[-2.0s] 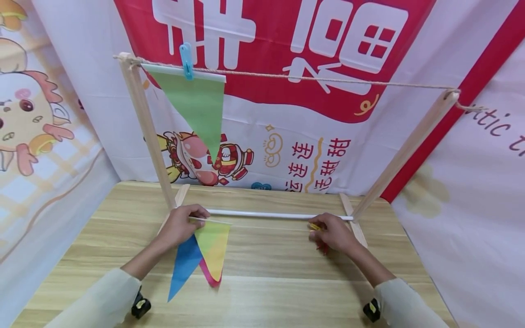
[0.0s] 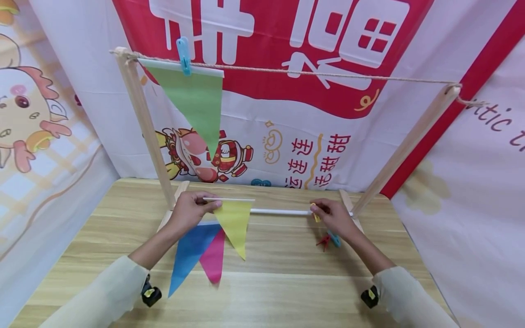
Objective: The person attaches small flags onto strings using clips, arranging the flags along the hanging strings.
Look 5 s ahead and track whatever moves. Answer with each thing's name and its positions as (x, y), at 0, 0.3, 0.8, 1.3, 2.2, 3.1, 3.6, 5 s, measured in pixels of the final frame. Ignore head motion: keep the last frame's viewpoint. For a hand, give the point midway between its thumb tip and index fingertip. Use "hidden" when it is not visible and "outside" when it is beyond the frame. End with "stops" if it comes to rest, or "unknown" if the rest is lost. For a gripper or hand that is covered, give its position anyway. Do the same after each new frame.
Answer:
yellow pennant flag: (235, 222) (236, 219) (237, 213) (238, 209) (243, 203) (253, 194) (257, 181) (265, 159)
yellow clothespin: (316, 217) (315, 214) (312, 204) (308, 195) (307, 186) (306, 175) (304, 168) (303, 156)
left hand: (217, 200) (218, 198) (218, 192) (219, 188) (224, 181) (231, 172) (233, 159) (240, 132)
right hand: (307, 204) (306, 203) (304, 201) (302, 196) (301, 185) (299, 175) (297, 167) (294, 155)

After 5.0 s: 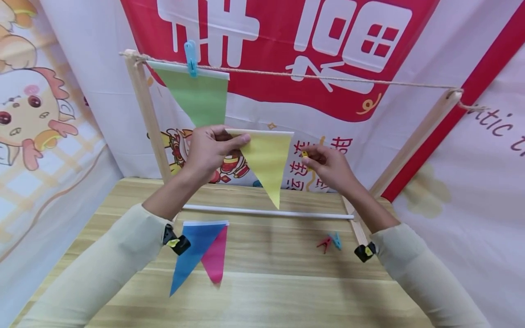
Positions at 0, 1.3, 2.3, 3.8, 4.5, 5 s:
yellow pennant flag: (268, 160) (267, 143) (272, 127) (273, 118) (274, 116) (276, 114)
yellow clothespin: (305, 158) (305, 142) (309, 126) (309, 110) (297, 93) (289, 66)
left hand: (244, 133) (242, 116) (243, 98) (243, 87) (245, 84) (247, 83)
right hand: (297, 157) (296, 139) (299, 120) (299, 101) (288, 84) (282, 55)

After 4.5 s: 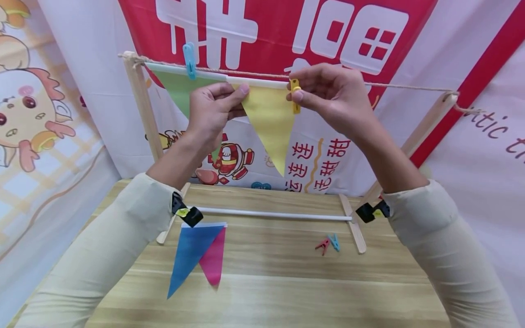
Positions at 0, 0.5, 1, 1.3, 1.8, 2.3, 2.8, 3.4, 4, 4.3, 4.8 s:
yellow clothespin: (295, 95) (288, 69) (284, 58) (278, 57) (267, 63) (267, 69) stops
left hand: (244, 86) (246, 85) (244, 84) (244, 84) (244, 83) (245, 83) (245, 81) (245, 82) (242, 85) (240, 84) (232, 88)
right hand: (286, 86) (281, 58) (277, 44) (273, 39) (262, 41) (259, 51) (260, 54) (262, 54) (264, 59) (270, 58) (282, 52)

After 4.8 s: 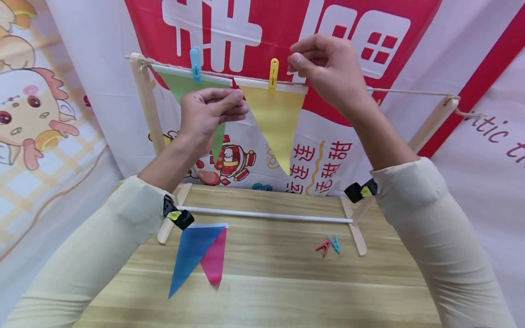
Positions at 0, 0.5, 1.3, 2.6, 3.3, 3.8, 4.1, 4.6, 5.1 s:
left hand: (237, 90) (237, 96) (236, 99) (238, 115) (239, 125) (239, 133) (238, 137) (236, 145) (232, 153)
right hand: (286, 55) (286, 65) (282, 96) (296, 126) (299, 138) (302, 148) (303, 154) (305, 162) (306, 170)

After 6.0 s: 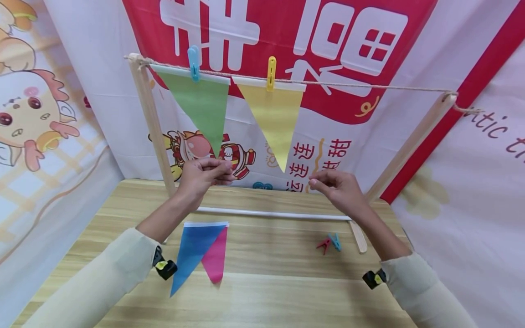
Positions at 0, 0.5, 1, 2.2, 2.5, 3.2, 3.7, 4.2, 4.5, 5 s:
left hand: (227, 163) (223, 170) (219, 176) (211, 183) (208, 187) (207, 191) (205, 195) (204, 200) (205, 203) (205, 207)
right hand: (306, 182) (308, 190) (308, 195) (309, 202) (310, 207) (314, 218) (316, 225) (319, 232) (320, 236) (319, 241)

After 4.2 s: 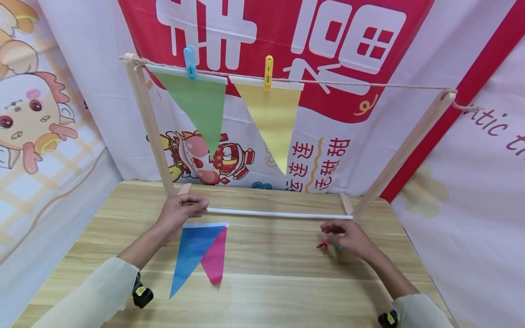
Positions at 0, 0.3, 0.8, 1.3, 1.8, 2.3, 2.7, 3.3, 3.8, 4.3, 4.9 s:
pink pennant flag: (214, 260) (214, 260) (214, 260) (214, 260) (214, 260) (216, 257) (221, 251) (219, 254) (217, 259) stops
red clothespin: (323, 245) (323, 245) (323, 245) (323, 245) (323, 243) (322, 241) (321, 240) (319, 231) stops
left hand: (203, 200) (204, 203) (204, 207) (202, 213) (201, 220) (198, 223) (199, 222) (200, 224) (201, 224) (192, 229) (191, 227)
right hand: (318, 231) (320, 235) (319, 241) (315, 247) (312, 247) (312, 248) (309, 244) (308, 233) stops

